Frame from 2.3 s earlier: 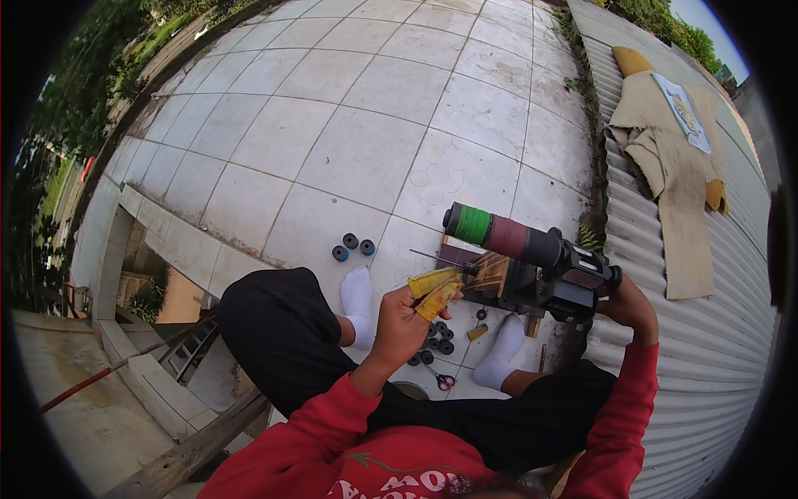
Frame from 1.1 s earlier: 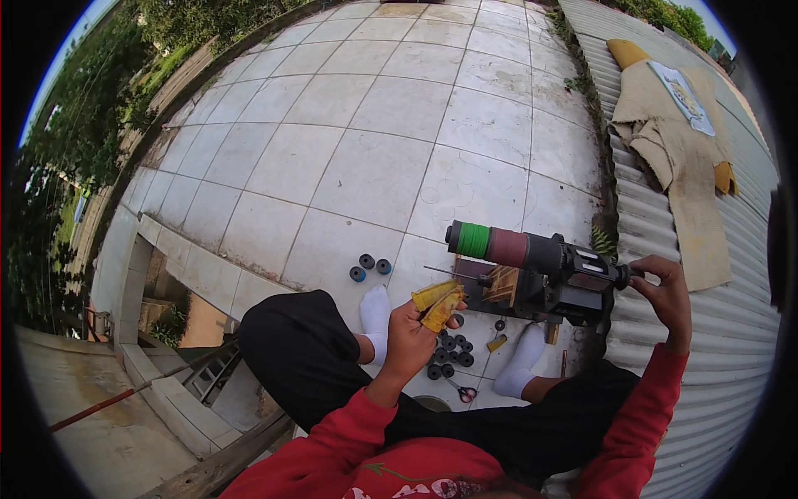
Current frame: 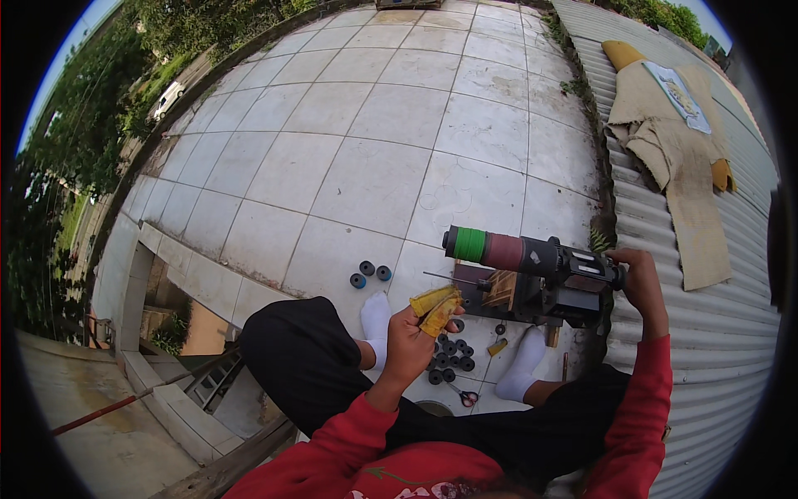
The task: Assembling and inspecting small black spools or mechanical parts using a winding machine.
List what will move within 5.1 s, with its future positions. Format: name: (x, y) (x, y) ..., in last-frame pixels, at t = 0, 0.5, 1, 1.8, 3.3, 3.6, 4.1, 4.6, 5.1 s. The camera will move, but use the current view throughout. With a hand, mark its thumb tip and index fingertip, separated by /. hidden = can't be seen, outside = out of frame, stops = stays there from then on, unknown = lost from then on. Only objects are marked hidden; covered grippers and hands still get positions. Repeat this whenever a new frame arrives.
black crank handle of the winding machine: (617, 262) (629, 293) (607, 306) (606, 300) (614, 270) (605, 317) (616, 275) (631, 286) (612, 297)
left hand: (446, 308)/(453, 294) (447, 313)/(454, 294) (448, 311)/(455, 297) (451, 314)/(457, 299) (449, 315)/(456, 299) (450, 316)/(457, 300) (454, 317)/(460, 300) stops
right hand: (610, 271)/(610, 258) (625, 301)/(626, 286) (603, 316)/(602, 307) (599, 311)/(600, 300) (605, 279)/(607, 263) (611, 322)/(611, 310) (605, 280)/(606, 265) (625, 296)/(625, 277) (602, 300)/(604, 287)

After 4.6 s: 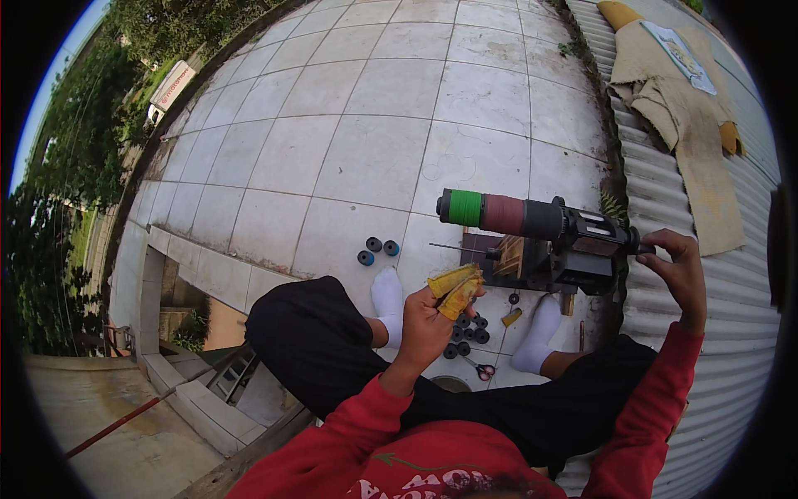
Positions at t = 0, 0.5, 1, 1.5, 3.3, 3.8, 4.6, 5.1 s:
dark gray cylindrical spool: hidden hidden hidden hidden hidden (475, 259) (462, 276) (453, 284)
black crank handle of the winding machine: (645, 251) (626, 262) (639, 220) (635, 281) (637, 234) (625, 269) (609, 282) (598, 291)
left hand: (468, 292)/(474, 274) (465, 289)/(471, 270) (469, 288)/(473, 267) (465, 285)/(471, 267) (463, 278)/(468, 261) (462, 255)/(469, 237) (458, 243)/(463, 224) (439, 251)/(444, 231)
right hand: (639, 261)/(639, 241) (616, 265)/(617, 251) (638, 232)/(637, 215) (636, 291)/(634, 276) (627, 243)/(625, 233) (615, 269)/(615, 258) (569, 299)/(577, 277) (464, 286)/(458, 258)

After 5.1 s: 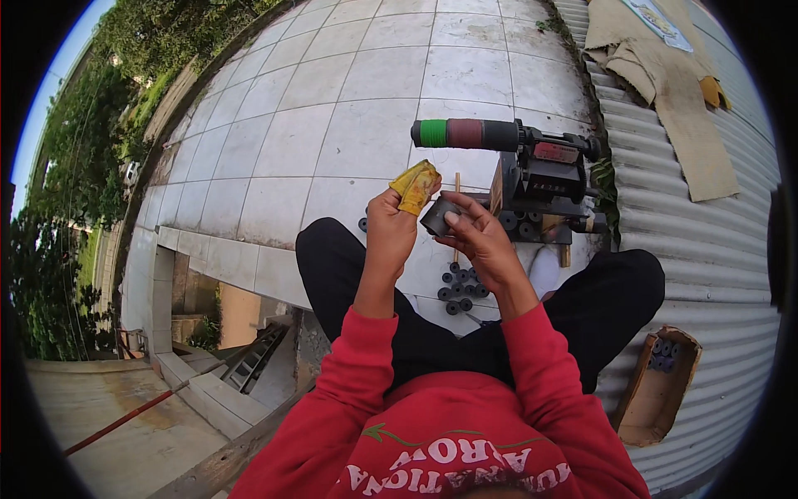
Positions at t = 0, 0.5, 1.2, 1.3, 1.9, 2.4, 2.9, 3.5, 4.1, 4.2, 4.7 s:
dark gray cylindrical spool: (440, 217) (441, 222) (504, 268) (507, 270) hidden hidden hidden hidden hidden hidden hidden
left hand: (423, 183)/(426, 169) (429, 135)/(432, 117) (443, 154)/(439, 126) (446, 162)/(439, 125) (442, 150)/(441, 129) (431, 135)/(441, 131) (430, 126)/(442, 131) (429, 132)/(438, 137) (431, 124)/(431, 146) (432, 124)/(431, 146) (433, 128)/(438, 137)
right hand: (449, 214)/(444, 196) (447, 224)/(445, 203) (495, 270)/(508, 261) (498, 275)/(511, 265) (459, 184)/(453, 181) (440, 189)/(432, 181) (440, 174)/(436, 176) (443, 157)/(426, 174) stops

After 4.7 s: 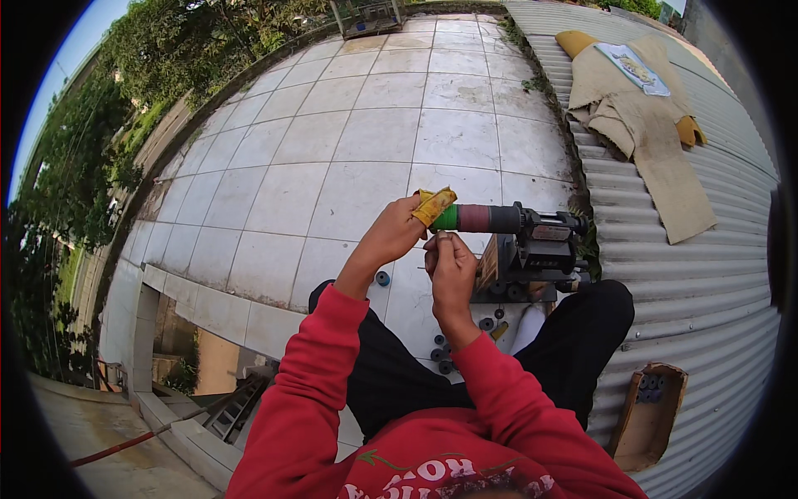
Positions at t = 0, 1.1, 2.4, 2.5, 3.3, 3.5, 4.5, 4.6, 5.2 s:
dark gray cylindrical spool: hidden hidden (490, 324) (489, 325) (436, 317) (447, 324) (461, 341) stops
left hand: (437, 206)/(440, 213) (436, 212)/(444, 204) (393, 296)/(388, 293) (398, 296)/(392, 292) (424, 326)/(422, 295) (438, 343)/(433, 304) (462, 365)/(460, 323) stops
right hand: (441, 232)/(427, 249) (441, 233)/(425, 244) (496, 332)/(496, 313) (491, 334)/(492, 315) (448, 332)/(438, 306) (455, 344)/(453, 312) (485, 351)/(486, 337) (486, 350)/(486, 337) (492, 351)/(495, 341)

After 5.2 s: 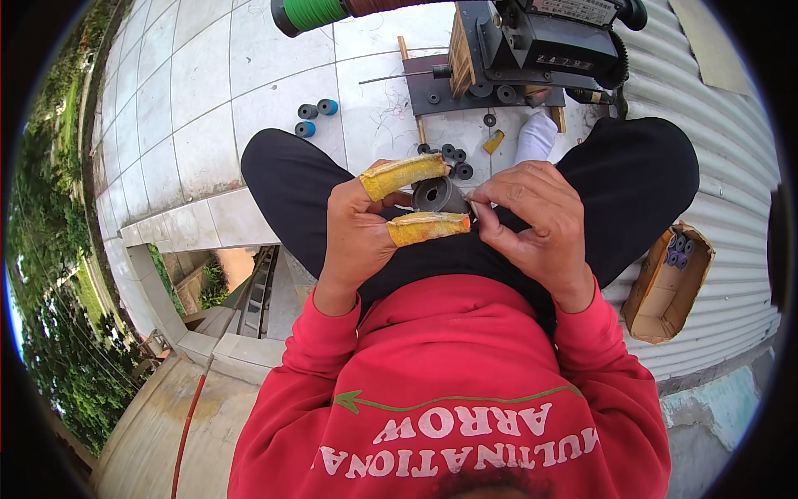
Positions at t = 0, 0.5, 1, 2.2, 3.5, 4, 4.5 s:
dark gray cylindrical spool: (439, 198) (432, 195) (436, 182) (444, 184) (456, 184) (466, 184) (459, 196)
left hand: (443, 231)/(430, 166) (423, 199)/(416, 149) (426, 170)/(427, 147) (433, 168)/(436, 147) (439, 206)/(440, 152) (449, 220)/(449, 166) (447, 235)/(445, 174)
right hand: (483, 207)/(485, 194) (522, 173)/(511, 171) (620, 102)/(622, 97) (605, 96)/(611, 88) (519, 166)/(518, 132) (480, 205)/(490, 162) (476, 218)/(478, 192)

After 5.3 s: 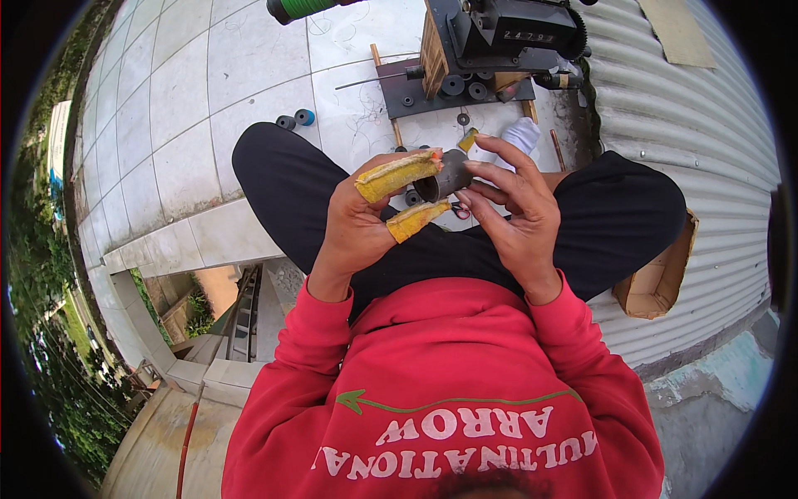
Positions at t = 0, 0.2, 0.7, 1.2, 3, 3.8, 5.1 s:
dark gray cylindrical spool: (443, 176) (446, 174) (451, 173) (450, 175) (456, 203) stops
left hand: (436, 219)/(432, 161) (438, 217)/(435, 159) (442, 217)/(439, 159) (441, 218)/(440, 159) (453, 231)/(458, 184) (450, 234)/(458, 182) (454, 234)/(462, 178)
right hand: (465, 196)/(464, 173) (469, 196)/(464, 177) (471, 192)/(470, 172) (471, 192)/(472, 171) (490, 203)/(490, 192) (489, 207)/(488, 191) (486, 201)/(485, 194)

